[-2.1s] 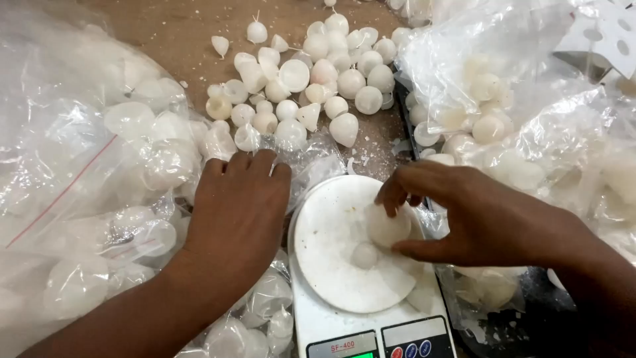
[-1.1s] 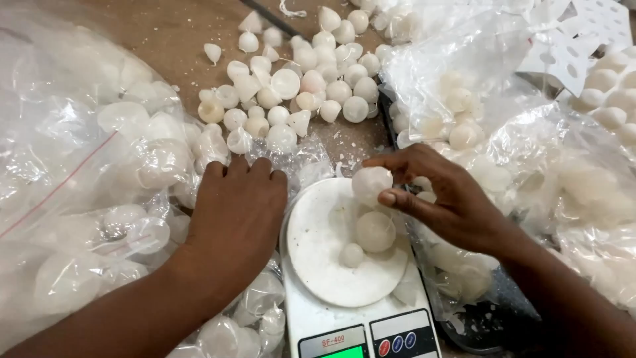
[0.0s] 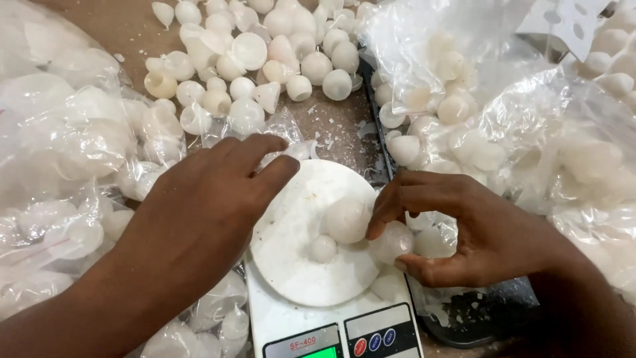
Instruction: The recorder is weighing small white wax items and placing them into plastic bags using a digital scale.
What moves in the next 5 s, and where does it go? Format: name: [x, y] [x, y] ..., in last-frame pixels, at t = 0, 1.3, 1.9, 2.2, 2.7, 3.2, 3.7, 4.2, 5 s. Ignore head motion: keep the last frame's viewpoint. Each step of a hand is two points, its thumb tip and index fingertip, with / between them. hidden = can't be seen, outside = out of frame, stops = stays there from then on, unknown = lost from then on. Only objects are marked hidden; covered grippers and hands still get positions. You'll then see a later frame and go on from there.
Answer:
large pinkish-white wax cone: [392, 242] [351, 219] stops
small white wax cone with wick: [386, 286] hidden [356, 273] [349, 258] stops
large translucent white wax dome: [337, 85] [337, 85] [337, 85] [337, 85] [337, 85] [337, 85] [337, 85] [313, 111] [271, 235]
left hand: [247, 194]/[281, 159] [244, 200]/[270, 170] [249, 202]/[269, 174] [246, 197]/[264, 173] [241, 198]/[269, 174] [238, 197]/[273, 164] [240, 195]/[258, 171] [248, 187]/[257, 163] [246, 196]/[247, 171]
right hand: [400, 264]/[377, 233] [404, 312]/[397, 277] [367, 296]/[362, 277] [383, 250]/[383, 235] [418, 173]/[421, 163] [395, 205]/[385, 173] [374, 134]/[368, 114] [332, 117]/[326, 93] [281, 263]/[265, 224]

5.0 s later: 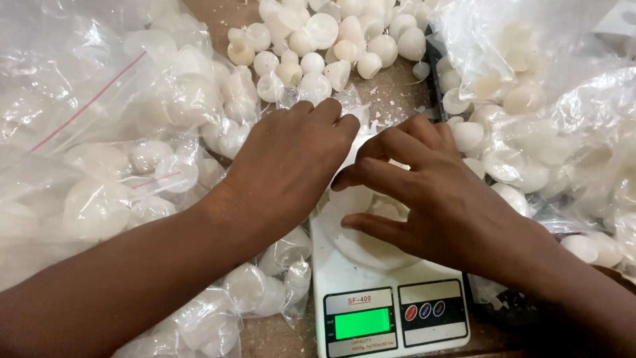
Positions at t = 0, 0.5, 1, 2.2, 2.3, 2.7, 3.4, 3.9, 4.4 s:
medium cream wax dome: [369, 65] [369, 65] [369, 65] [396, 75] [414, 78] [432, 155] [414, 147] [405, 161] [405, 161]
left hand: [324, 164]/[329, 140] [314, 151]/[323, 134] [312, 153]/[324, 134] [320, 153]/[334, 138] [320, 150]/[335, 138] [318, 146]/[331, 134] [312, 151]/[326, 132] [302, 165]/[317, 147] [300, 162]/[313, 142]
right hand: [353, 227]/[344, 188] [406, 158]/[416, 118] [449, 117]/[456, 103] [394, 88]/[400, 53] [410, 98]/[414, 64] [435, 178]/[428, 133] [422, 165]/[417, 129] [419, 124]/[418, 109] [436, 147]/[420, 157]

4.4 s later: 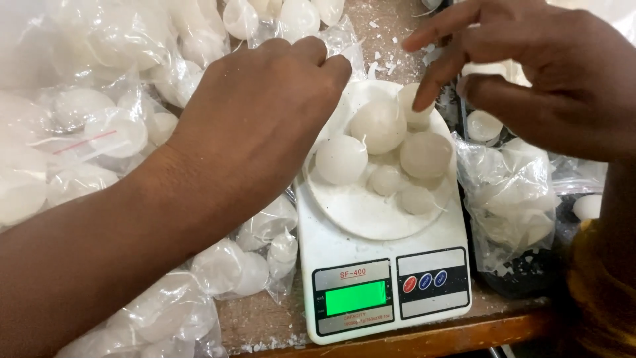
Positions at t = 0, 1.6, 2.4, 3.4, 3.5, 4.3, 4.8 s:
tiny white wax cup with wick: outside outside hidden [439, 34] [447, 48] [393, 155] [393, 155]
left hand: [290, 110]/[305, 84] [290, 108]/[306, 84] [298, 126]/[316, 101] [303, 121]/[320, 97] [303, 121]/[318, 98] [298, 116]/[314, 92] [301, 119]/[319, 92]
right hand: [463, 85]/[441, 100] [564, 23]/[561, 19] [441, 54]/outside [440, 59]/[447, 18] [452, 72]/[455, 29] outside unknown

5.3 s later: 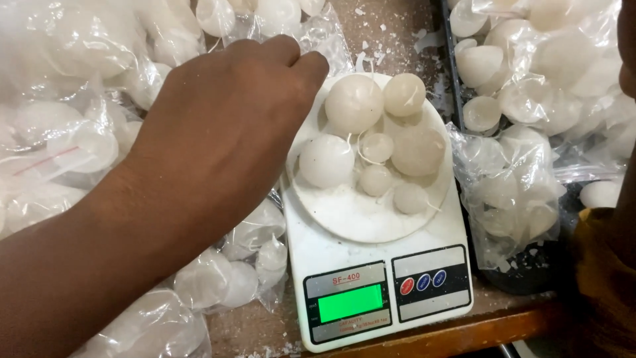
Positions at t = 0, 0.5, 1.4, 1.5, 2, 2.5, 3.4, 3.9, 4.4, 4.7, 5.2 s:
large white wax dome: [354, 103] [354, 103] [354, 103] [354, 103] [354, 103] [354, 103] [354, 103] [455, 1] hidden hidden hidden
medium cream wax dome: [404, 94] [404, 94] [404, 94] [404, 94] [404, 94] [404, 94] [404, 94] [404, 94] [404, 94] [404, 94] outside
clear zip bag with red stripe: [314, 36] [335, 50] [419, 12] outside outside outside outside [327, 6] [370, 23] [362, 37] [374, 28]
left hand: [270, 108]/[289, 80] [267, 91]/[295, 42] outside outside [496, 33]/outside unknown

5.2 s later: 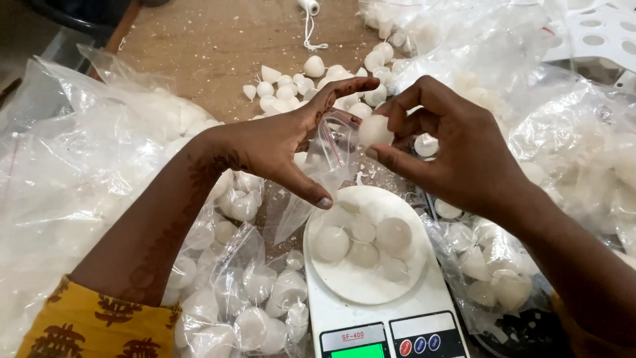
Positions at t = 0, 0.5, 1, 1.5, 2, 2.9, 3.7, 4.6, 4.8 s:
clear zip bag with red stripe: [318, 171] [317, 173] [324, 174] [320, 178] [318, 177] [308, 181] [310, 184] [307, 185] [306, 188]
left hand: [324, 210]/[367, 80] [317, 209]/[367, 85] [318, 218]/[372, 87] [315, 217]/[369, 94] [312, 221]/[373, 96] [306, 216]/[367, 99] [305, 216]/[361, 97] [305, 219]/[359, 100] [301, 221]/[359, 105]
right hand: [375, 161]/[391, 130] [366, 180]/[368, 168] [397, 263]/[384, 220] [369, 173]/[385, 129] [324, 259]/[334, 220] [384, 199]/[390, 183] [385, 223]/[384, 195] [357, 173]/[356, 139] [359, 169]/[354, 140]

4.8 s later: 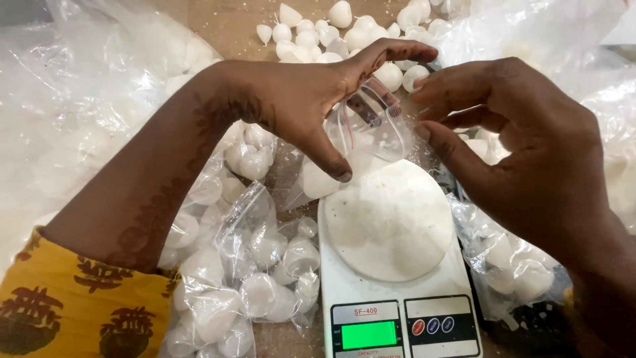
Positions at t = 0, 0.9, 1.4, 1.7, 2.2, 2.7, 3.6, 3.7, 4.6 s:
clear zip bag with red stripe: [350, 147] [337, 153] [342, 152] [331, 159] [243, 134] [6, 153] [140, 135] stops
left hand: [339, 184]/[426, 56] [374, 119]/[396, 96] [365, 101]/[385, 95] [349, 99]/[353, 100] outside outside [133, 74]/outside [201, 93]/[186, 33] [291, 208]/[301, 189]
right hand: [424, 131]/[429, 94] [397, 205]/[383, 176] [385, 203]/[381, 171] [397, 193]/[397, 146] [380, 196]/[378, 163] [377, 177]/[378, 166] [395, 237]/[393, 224] [394, 238]/[391, 227] [417, 178]/[413, 146]

